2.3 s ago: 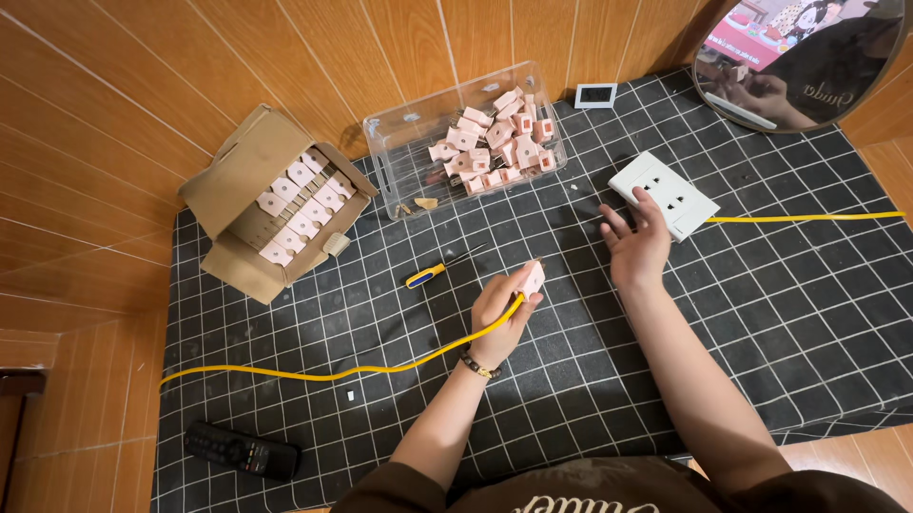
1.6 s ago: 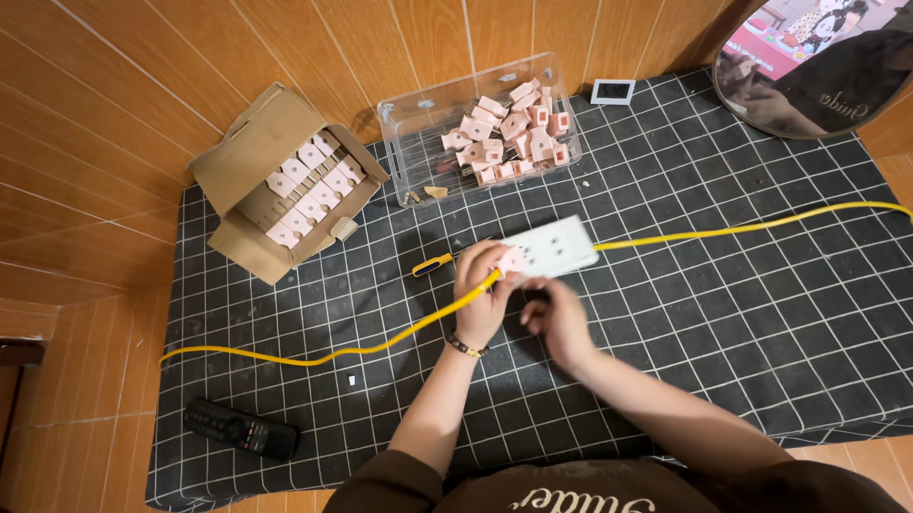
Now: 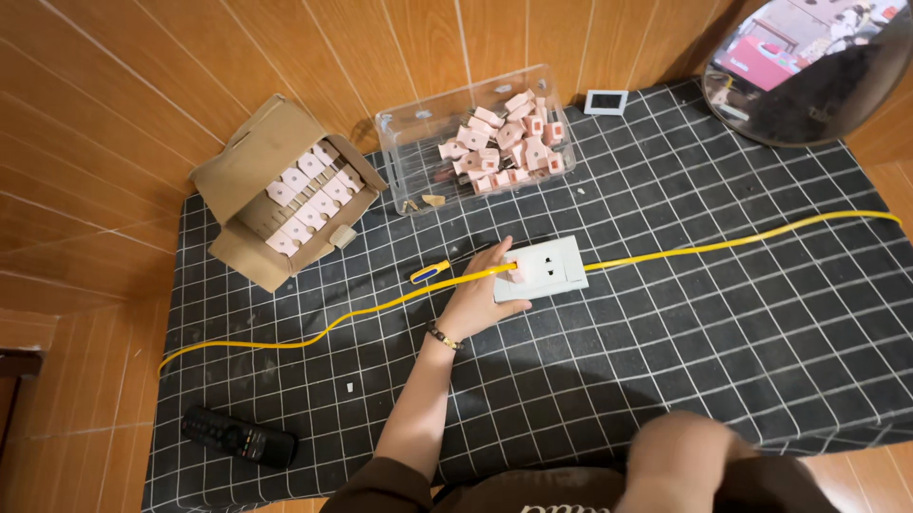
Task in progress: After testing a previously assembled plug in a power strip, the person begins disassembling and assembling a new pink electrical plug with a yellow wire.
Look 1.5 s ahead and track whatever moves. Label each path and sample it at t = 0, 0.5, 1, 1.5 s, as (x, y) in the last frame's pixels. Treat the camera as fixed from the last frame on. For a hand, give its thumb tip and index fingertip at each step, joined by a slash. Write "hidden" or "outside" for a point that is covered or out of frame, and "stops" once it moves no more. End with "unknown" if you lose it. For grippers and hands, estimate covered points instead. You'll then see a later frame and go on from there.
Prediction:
right hand: outside/(662, 497) (618, 478)/(621, 480) (618, 442)/(623, 451) (626, 447)/(624, 461)

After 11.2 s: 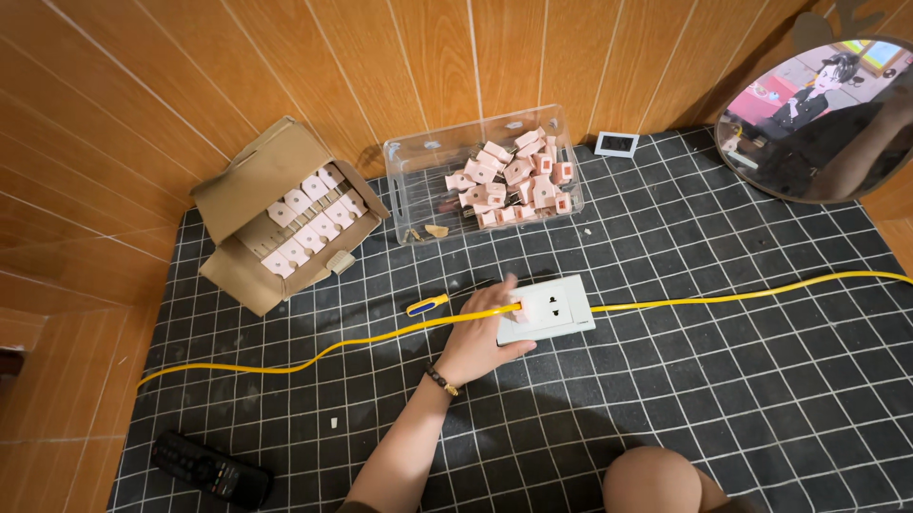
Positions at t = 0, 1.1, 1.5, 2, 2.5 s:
pink plug with yellow wire: (521, 309) (525, 295) (565, 277) (563, 297) (562, 300)
right hand: outside (512, 318)/(510, 295) (548, 298)/(551, 273) (552, 316)/(555, 291) outside

